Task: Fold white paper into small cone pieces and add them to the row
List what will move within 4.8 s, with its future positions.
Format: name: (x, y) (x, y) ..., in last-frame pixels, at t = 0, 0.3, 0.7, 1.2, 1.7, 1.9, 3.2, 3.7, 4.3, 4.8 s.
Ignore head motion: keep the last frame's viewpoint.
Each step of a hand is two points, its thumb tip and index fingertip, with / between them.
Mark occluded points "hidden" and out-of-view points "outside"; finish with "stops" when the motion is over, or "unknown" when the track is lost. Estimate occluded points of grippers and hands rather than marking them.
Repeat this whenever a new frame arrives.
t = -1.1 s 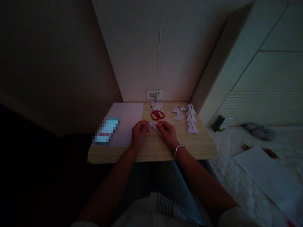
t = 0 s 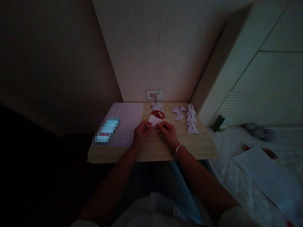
right hand: (157, 125)/(157, 127) (158, 124)/(159, 127) (159, 124)/(160, 126) (159, 123)/(161, 126) (159, 123)/(162, 126) (159, 123)/(162, 125) (160, 123)/(160, 124) (159, 123)/(160, 125) (161, 123)/(166, 119) (160, 123)/(162, 118)

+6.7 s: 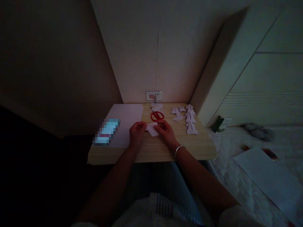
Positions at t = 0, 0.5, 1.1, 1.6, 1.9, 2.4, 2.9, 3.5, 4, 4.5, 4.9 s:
left hand: (146, 124)/(144, 124) (148, 125)/(146, 123) (146, 124)/(146, 125) (147, 124)/(146, 125) (146, 124)/(146, 125) (150, 125)/(149, 126) stops
right hand: (155, 127)/(157, 124) (155, 128)/(153, 127) (153, 132)/(149, 130) (153, 134)/(148, 132) (153, 133)/(149, 131) (153, 131)/(154, 131) (152, 132)/(154, 132) (153, 131)/(154, 129) (153, 132)/(150, 127) (152, 132)/(149, 127) (152, 132)/(152, 129)

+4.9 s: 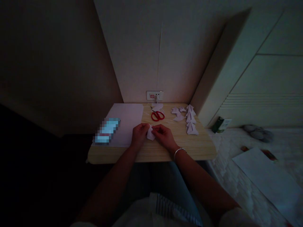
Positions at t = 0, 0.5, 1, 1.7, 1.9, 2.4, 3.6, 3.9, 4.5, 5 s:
small folded white paper piece: (151, 133) (150, 133) (152, 131) (153, 126) (153, 127) (153, 127) (155, 133) (156, 134) (150, 125) (147, 124)
left hand: (149, 125)/(150, 126) (150, 125)/(149, 126) (153, 127)/(151, 125) (154, 129)/(150, 123) (153, 128)/(150, 124) (153, 127)/(151, 126) (157, 130)/(156, 132) (157, 132)/(156, 134) (151, 126)/(150, 126) (149, 125)/(146, 127)
right hand: (152, 132)/(152, 129) (152, 132)/(155, 130) (154, 129)/(159, 129) (158, 127)/(161, 125) (157, 127)/(160, 126) (157, 127)/(161, 126) (156, 128)/(157, 129) (159, 127)/(158, 129) (153, 131)/(155, 130) (153, 133)/(149, 129)

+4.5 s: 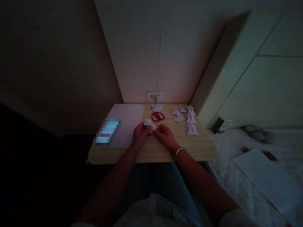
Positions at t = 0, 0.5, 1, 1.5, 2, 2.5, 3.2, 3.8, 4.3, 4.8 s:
small folded white paper piece: (150, 125) (148, 125) (149, 125) (150, 126) (152, 127) (154, 124) (154, 125) (153, 128) (154, 131) (156, 127)
right hand: (153, 131)/(156, 130) (153, 133)/(150, 129) (153, 132)/(152, 132) (154, 130)/(154, 132) (157, 127)/(157, 130) (156, 128)/(157, 130) (158, 127)/(156, 124) (156, 130)/(155, 128) (158, 132)/(159, 134) (159, 130)/(159, 132)

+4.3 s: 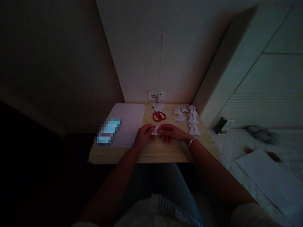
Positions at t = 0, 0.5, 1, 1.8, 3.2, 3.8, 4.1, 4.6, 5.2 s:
small folded white paper piece: (155, 131) (158, 127) (159, 126) (158, 128) (157, 125) (156, 120) (156, 114) stops
left hand: (155, 128)/(156, 128) (156, 129)/(155, 128) (156, 129)/(154, 127) (156, 128)/(156, 127) (157, 129)/(155, 129) (156, 127)/(155, 125) (156, 120)/(155, 118) stops
right hand: (159, 132)/(160, 134) (160, 130)/(160, 132) (160, 131)/(159, 130) (160, 131)/(159, 132) (160, 128)/(161, 127) (159, 123)/(162, 120) (159, 117)/(161, 113) (160, 118)/(163, 117) (160, 118)/(163, 118)

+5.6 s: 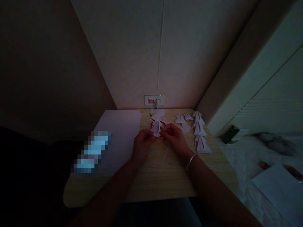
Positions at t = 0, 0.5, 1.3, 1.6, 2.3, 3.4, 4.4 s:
right hand: (160, 132)/(164, 131) (160, 133)/(163, 133) (158, 134)/(161, 132) (158, 135)/(160, 133) (159, 134)/(162, 133) (159, 135)/(157, 132) (158, 132)/(159, 132)

